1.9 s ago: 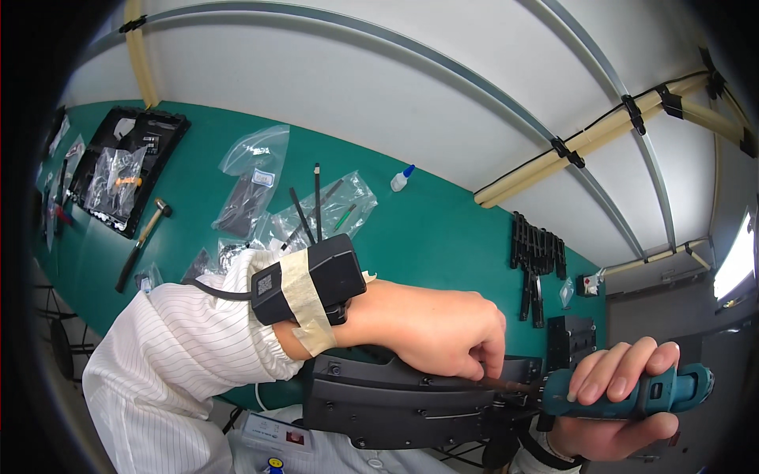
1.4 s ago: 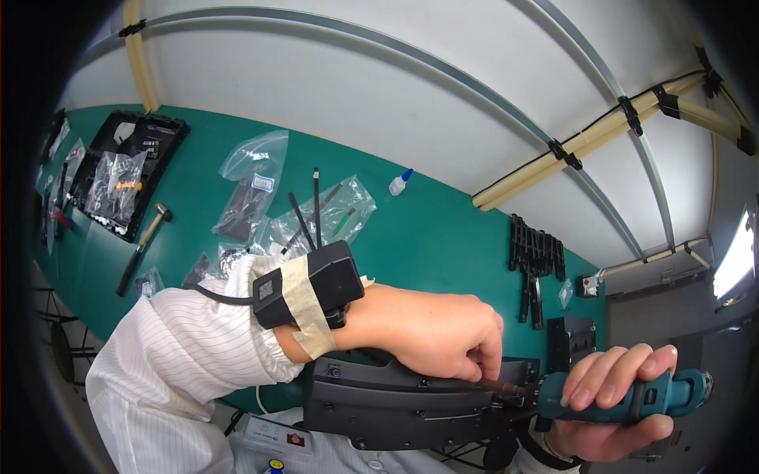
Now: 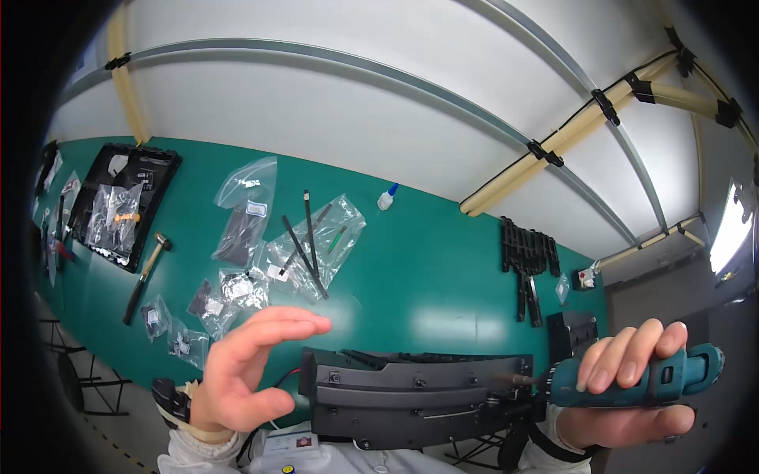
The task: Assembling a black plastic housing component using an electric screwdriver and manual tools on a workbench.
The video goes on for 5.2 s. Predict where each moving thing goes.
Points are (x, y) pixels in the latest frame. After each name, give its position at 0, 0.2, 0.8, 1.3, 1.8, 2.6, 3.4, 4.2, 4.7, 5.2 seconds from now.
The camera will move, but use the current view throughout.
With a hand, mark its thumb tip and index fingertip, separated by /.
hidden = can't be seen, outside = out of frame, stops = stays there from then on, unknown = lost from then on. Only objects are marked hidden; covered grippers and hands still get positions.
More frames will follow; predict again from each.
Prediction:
teal electric screwdriver: (629, 379) (616, 381) (596, 367) (606, 377) (615, 388) (584, 410) (572, 409) (583, 400) (579, 406) (574, 411)
black plastic housing with blue-knob lever: (417, 401) (417, 401) (401, 396) (391, 378) (421, 399) (411, 400) (400, 400) (415, 404) (387, 366) (429, 397)
left hand: (308, 414)/(321, 335) (305, 447)/(299, 343) (347, 460)/(319, 353) (382, 431)/(359, 336) (375, 433)/(348, 328) (359, 441)/(340, 344) (360, 442)/(329, 392) (371, 437)/(357, 392) (378, 430)/(369, 376) (385, 428)/(377, 383)
right hand: (682, 423)/(664, 339) (662, 421)/(634, 339) (639, 404)/(604, 340) unknown

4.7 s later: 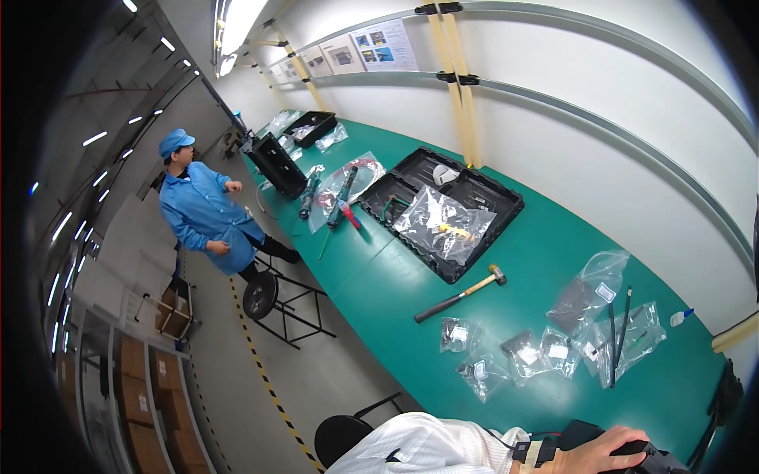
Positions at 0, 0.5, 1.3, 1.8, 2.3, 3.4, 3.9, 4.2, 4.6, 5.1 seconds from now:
black plastic housing with blue-knob lever: (646, 460) outside outside outside outside outside outside outside stops

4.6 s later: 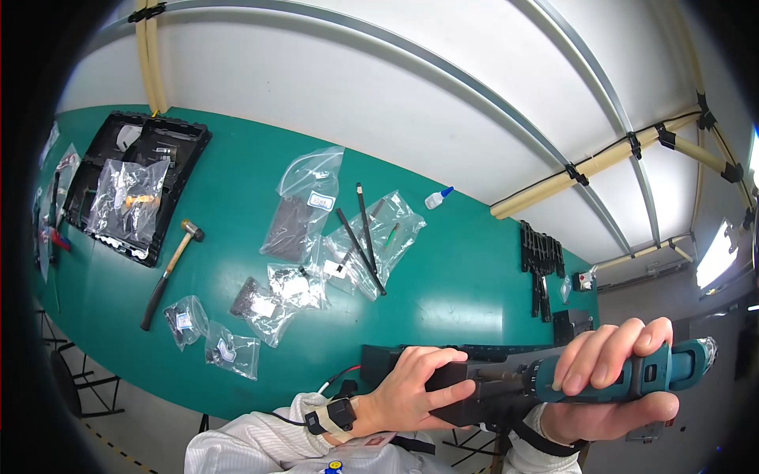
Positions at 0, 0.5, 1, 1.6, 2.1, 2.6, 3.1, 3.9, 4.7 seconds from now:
teal electric screwdriver: (617, 374) (628, 417) (621, 418) (613, 421) (614, 419) (650, 405) (636, 399) stops
right hand: (674, 414)/(645, 338) (665, 461)/(671, 386) (659, 465)/(655, 392) (649, 471)/(643, 395) (651, 470)/(643, 393) (685, 443)/(682, 375) (669, 433)/(656, 371) (662, 435)/(646, 378) (663, 435)/(648, 373)

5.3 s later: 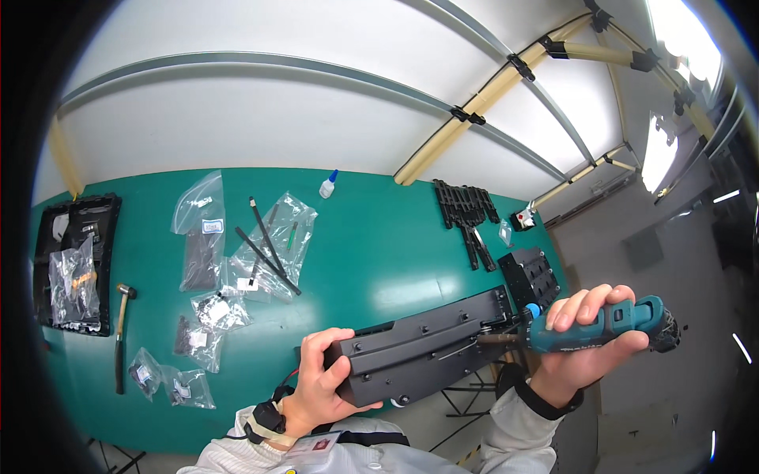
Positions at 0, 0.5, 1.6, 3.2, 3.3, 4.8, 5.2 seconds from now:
teal electric screwdriver: (599, 326) (590, 321) (589, 311) (587, 294) (586, 294) hidden hidden
black plastic housing with blue-knob lever: (421, 350) (422, 349) (422, 347) (402, 337) (403, 337) (393, 333) (371, 346)
left hand: (383, 403)/(349, 358) (382, 406)/(344, 358) (380, 398)/(344, 352) (352, 382)/(306, 318) (354, 378)/(307, 315) (392, 360)/(366, 308) (381, 358)/(343, 304)
right hand: (647, 352)/(615, 290) (640, 344)/(602, 290) (618, 328)/(581, 286) (577, 290)/(559, 278) (576, 297)/(565, 276) unknown

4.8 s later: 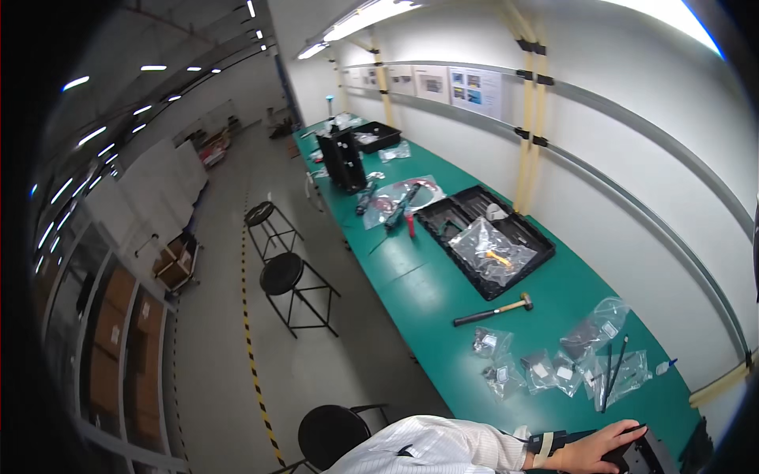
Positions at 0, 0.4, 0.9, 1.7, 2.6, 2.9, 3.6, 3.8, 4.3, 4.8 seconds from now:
black plastic housing with blue-knob lever: (638, 456) (632, 447) outside (629, 469) (619, 471) (608, 461) (611, 466) (612, 468) outside (649, 471)
left hand: (616, 473)/(647, 430) (626, 459)/(650, 411) (638, 447)/(654, 424) (607, 439)/(615, 420) (610, 444)/(610, 396) (579, 441)/(586, 410) (568, 449)/(585, 422) (567, 451)/(589, 420) (578, 457)/(608, 422) (578, 460)/(603, 424)

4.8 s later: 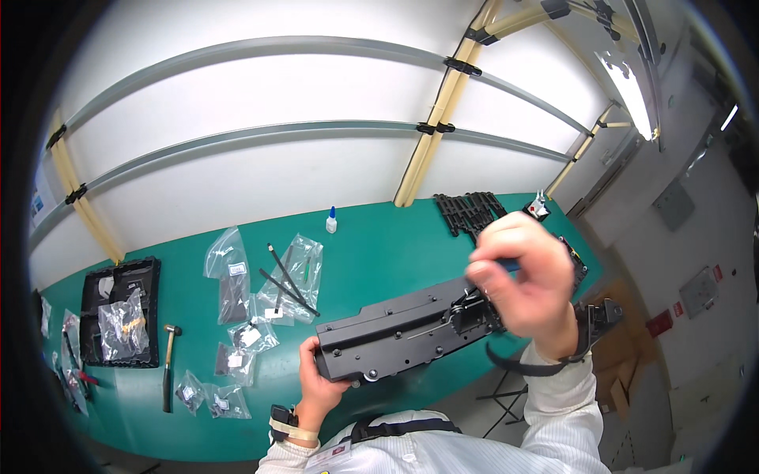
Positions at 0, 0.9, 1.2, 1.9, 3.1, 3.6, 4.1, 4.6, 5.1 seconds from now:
black plastic housing with blue-knob lever: (406, 332) (396, 333) (379, 339) (398, 335) (362, 353) (352, 317) (401, 330) (411, 345) (429, 350)
left hand: (352, 375)/(323, 338) (338, 376)/(315, 347) (317, 369)/(309, 355) (332, 367)/(321, 356) (308, 389)/(290, 378) (287, 357)/(289, 344) (334, 340)/(345, 342) (351, 361)/(359, 366) (363, 375)/(377, 376)
right hand: (478, 262)/(484, 255) (515, 311)/(507, 283) (518, 310)/(497, 270) (488, 299)/(498, 284) (436, 364)/(433, 338) (417, 326)/(425, 326) (448, 298)/(449, 313) (448, 306)/(442, 318) (469, 304)/(466, 310)

